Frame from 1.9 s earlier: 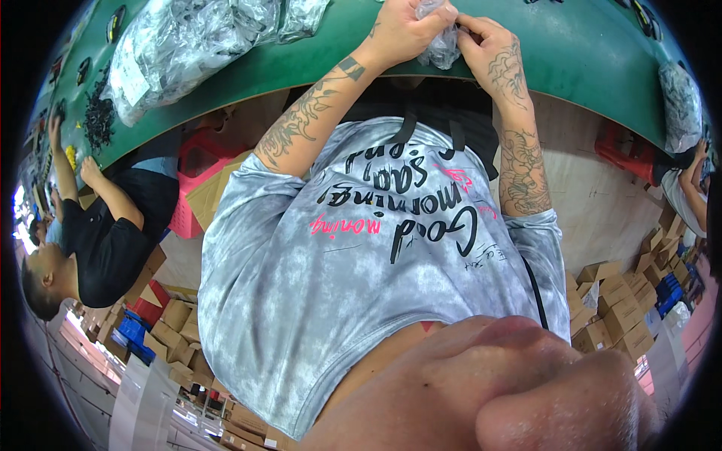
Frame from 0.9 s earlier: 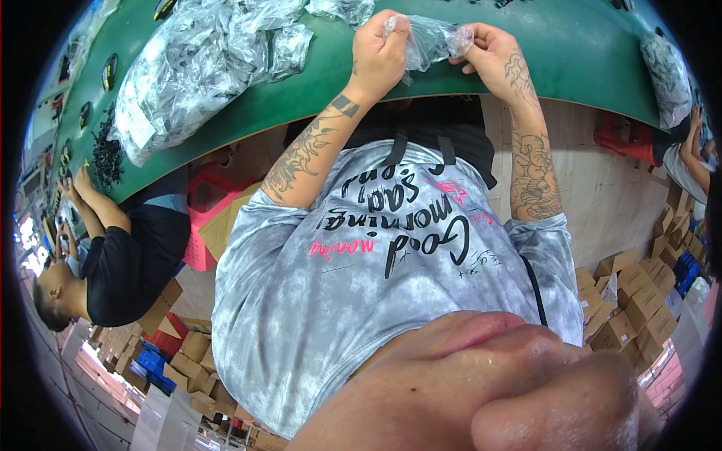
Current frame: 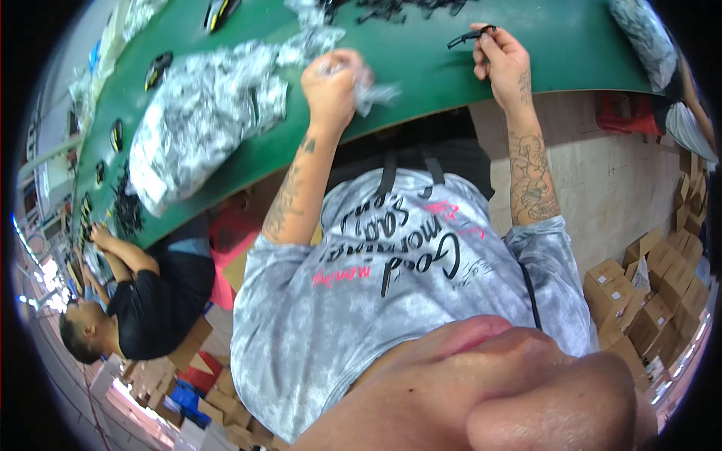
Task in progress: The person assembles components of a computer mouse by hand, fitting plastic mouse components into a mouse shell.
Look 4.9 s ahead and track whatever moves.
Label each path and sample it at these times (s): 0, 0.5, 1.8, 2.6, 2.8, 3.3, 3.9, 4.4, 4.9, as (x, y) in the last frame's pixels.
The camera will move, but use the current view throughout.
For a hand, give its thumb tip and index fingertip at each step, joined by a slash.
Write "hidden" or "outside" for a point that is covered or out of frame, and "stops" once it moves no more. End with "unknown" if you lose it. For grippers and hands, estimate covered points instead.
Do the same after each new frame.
small clear plastic bag: (368, 90) hidden (375, 89) (380, 100) (379, 102) (381, 102) (391, 111) hidden hidden
black plastic mouse clip: (469, 36) (523, 19) (519, 3) (415, 41) hidden hidden hidden hidden hidden
black and yellow mouse shell: hidden hidden (393, 47) (395, 55) (400, 58) (406, 57) (422, 61) (417, 59) hidden
left hand: (360, 67)/(362, 52) outside (359, 45)/(367, 47) (378, 59)/(387, 41) (376, 58)/(385, 44) (375, 58)/(385, 51) (404, 81)/(386, 32) (411, 74)/(383, 45) (265, 0)/(246, 2)
right hand: (485, 33)/(473, 26) (536, 28)/(530, 20) (525, 21)/(534, 12) (406, 52)/(414, 27) (395, 49)/(411, 24) (416, 54)/(419, 26) (434, 27)/(428, 27) (449, 37)/(455, 23) (439, 34)/(441, 30)

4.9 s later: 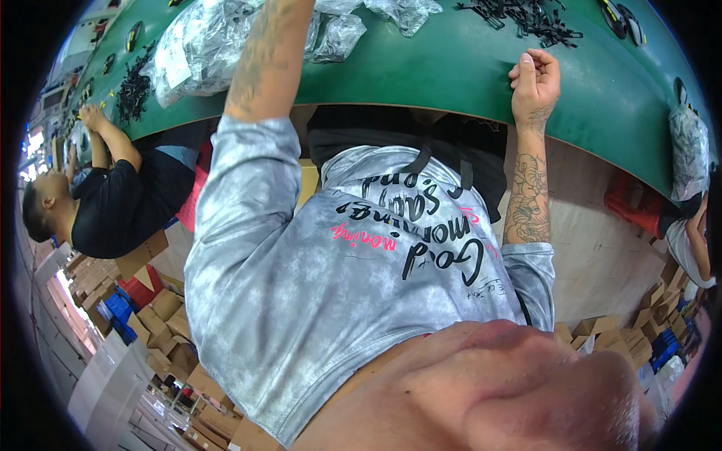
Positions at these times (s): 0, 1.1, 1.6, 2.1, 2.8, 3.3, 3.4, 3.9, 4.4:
small clear plastic bag: hidden (446, 81) (452, 83) (449, 78) (457, 82) stops
small clear plastic bag: hidden (486, 63) (493, 67) (498, 58) (510, 49) (515, 50) (509, 51) (516, 57) (509, 66)
black plastic mouse clip: hidden hidden hidden hidden hidden (493, 37) (494, 45) (500, 62) (512, 68)
left hand: outside (467, 36)/(471, 41) (472, 33)/(482, 37) (462, 26)/(473, 32) (469, 41)/(475, 37) (477, 47)/(482, 47) (480, 52)/(486, 52) (481, 54)/(476, 57) (479, 56)/(471, 60)
right hand: (524, 54)/(525, 51) (537, 54)/(531, 50) (514, 69)/(517, 63) (535, 80)/(535, 67) (544, 69)/(548, 67) (520, 53)/(519, 41) (509, 57)/(511, 50) (525, 69)/(523, 63) (511, 77)/(503, 65)

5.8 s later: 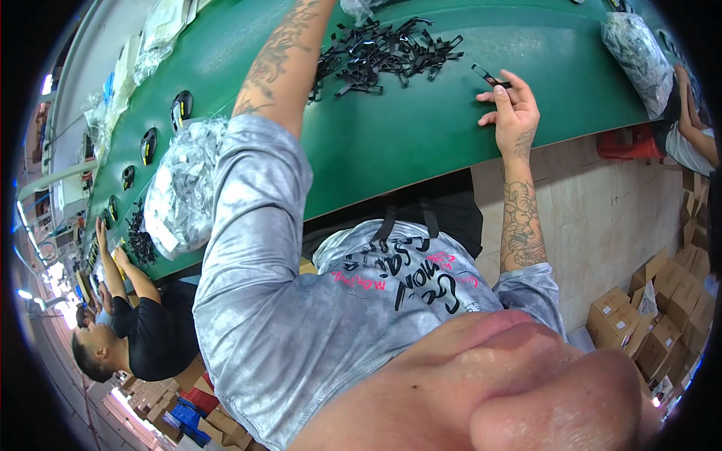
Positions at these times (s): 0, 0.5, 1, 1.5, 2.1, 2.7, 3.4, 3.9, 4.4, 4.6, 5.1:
small clear plastic bag: hidden (361, 172) (367, 191) (364, 190) hidden hidden hidden hidden hidden hidden hidden
small clear plastic bag: hidden (377, 163) (382, 178) (380, 174) (382, 176) (382, 176) hidden hidden hidden hidden hidden
black plastic mouse clip: (490, 78) (483, 70) (404, 111) (389, 119) hidden hidden hidden hidden hidden hidden hidden
black and yellow mouse shell: hidden (374, 119) (386, 134) (377, 130) (388, 129) (386, 130) hidden hidden hidden hidden hidden
small clear plastic bag: hidden hidden hidden hidden hidden hidden hidden (276, 123) (389, 163) (327, 146) (318, 182)
left hand: outside (351, 117)/(349, 94) (364, 139)/(371, 110) (358, 132)/(368, 114) (358, 129)/(365, 115) (350, 124)/(363, 115) (249, 25)/(258, 24) (208, 91)/(226, 81) (387, 163)/(398, 145) (329, 134)/(328, 119) (294, 176)/(306, 161)
right hand: (496, 88)/(501, 72) (493, 80)/(496, 72) (399, 121)/(408, 117) (381, 126)/(400, 118) (395, 137)/(402, 95) (398, 108)/(400, 98) (419, 97)/(416, 89) (404, 110)/(403, 92) (374, 153)/(375, 143) (351, 191)/(360, 151) (320, 190)/(312, 181)

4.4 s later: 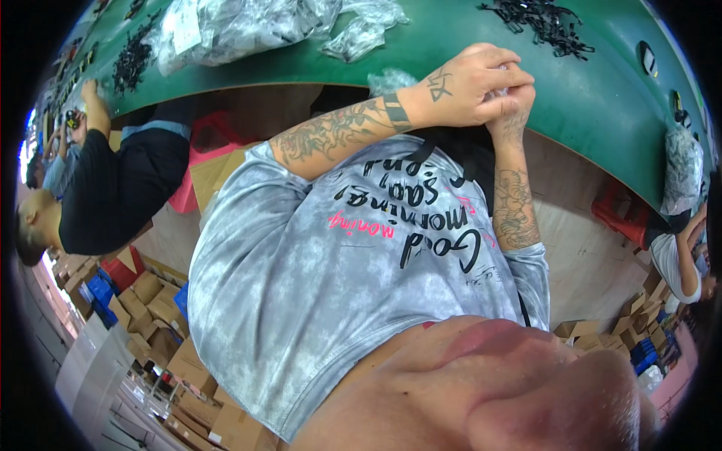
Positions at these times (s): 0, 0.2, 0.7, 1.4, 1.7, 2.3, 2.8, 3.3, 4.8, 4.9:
small clear plastic bag: (496, 86) (445, 35) (430, 55) (403, 21) (451, 28) (493, 42) (514, 27) hidden (465, 95) (463, 96)
black plastic mouse clip: hidden hidden hidden hidden hidden (485, 37) (527, 36) (573, 83) (525, 69) (522, 66)
left hand: (504, 84)/(520, 78) (456, 26)/(466, 15) (414, 33)/(439, 29) (401, 9)/(393, 33) (437, 31)/(429, 38) (469, 20)/(440, 18) (485, 21)/(466, 25) outside (488, 69)/(498, 42) (489, 70)/(501, 46)
right hand: (484, 69)/(487, 63) (449, 86)/(474, 59) (421, 64)/(414, 53) (413, 3)/(422, 1) (476, 33)/(466, 22) (492, 33)/(473, 20) (560, 43)/(548, 31) (584, 91)/(593, 78) (526, 75)/(526, 80) (518, 71)/(520, 79)

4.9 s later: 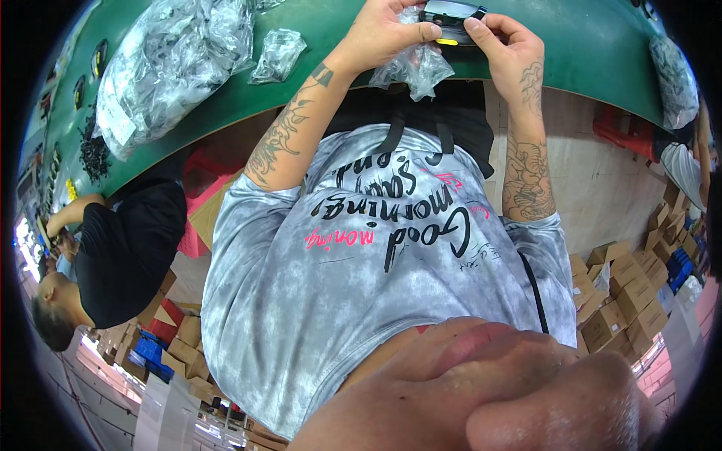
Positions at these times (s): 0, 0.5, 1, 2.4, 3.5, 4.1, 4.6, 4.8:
small clear plastic bag: (417, 68) (414, 64) (415, 64) (410, 65) (412, 81) (378, 80) (350, 80) (402, 55)
black and yellow mouse shell: (453, 23) (457, 21) (459, 18) (456, 25) (468, 25) hidden hidden hidden
small clear plastic bag: (278, 55) (278, 55) (278, 55) (278, 55) (278, 55) (278, 55) (368, 28) (441, 21)
left hand: (436, 30)/outside (437, 30)/outside (433, 18)/outside (428, 16)/(438, 1) (462, 44)/(441, 3) unknown
right hand: (470, 21)/(476, 29) (480, 19)/(484, 27) (454, 12)/outside (473, 33)/(477, 9) (492, 17)/(485, 5) (487, 24)/(485, 17) (465, 25)/(467, 22) (452, 11)/(446, 8)

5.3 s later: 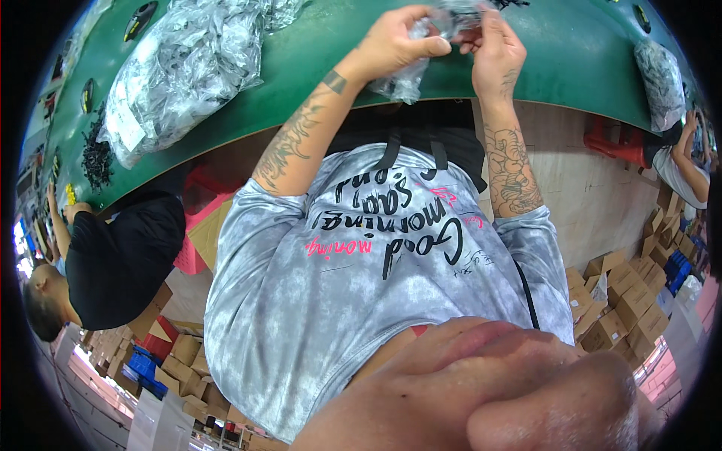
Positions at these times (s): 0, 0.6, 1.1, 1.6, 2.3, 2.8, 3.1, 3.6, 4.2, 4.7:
small clear plastic bag: (402, 82) (399, 73) (404, 75) (405, 82) (406, 81) (405, 74) (409, 69) hidden hidden hidden
small clear plastic bag: (460, 17) outside (457, 15) (459, 32) (460, 34) (464, 33) (461, 27) (400, 62) (399, 55) (399, 48)
black plastic mouse clip: hidden hidden (460, 31) (458, 46) (467, 45) (477, 40) (497, 9) (546, 20) (541, 24) (544, 28)
left hand: (437, 28)/(442, 27) (424, 11)/(433, 26) (436, 19)/(436, 37) (443, 35)/(439, 48) (445, 33)/(439, 48) (436, 27)/(430, 40) (423, 24)/(411, 34) (409, 9)/(405, 15) outside (413, 6)/outside
right hand: (475, 17)/(464, 17) (473, 16)/(453, 26) (495, 4)/outside (472, 19)/(461, 8) (459, 19)/(468, 16) (487, 13)/(492, 12) (508, 13)/(501, 13) (564, 35)/(556, 25) (533, 31)/(543, 32) (537, 38)/(548, 37)

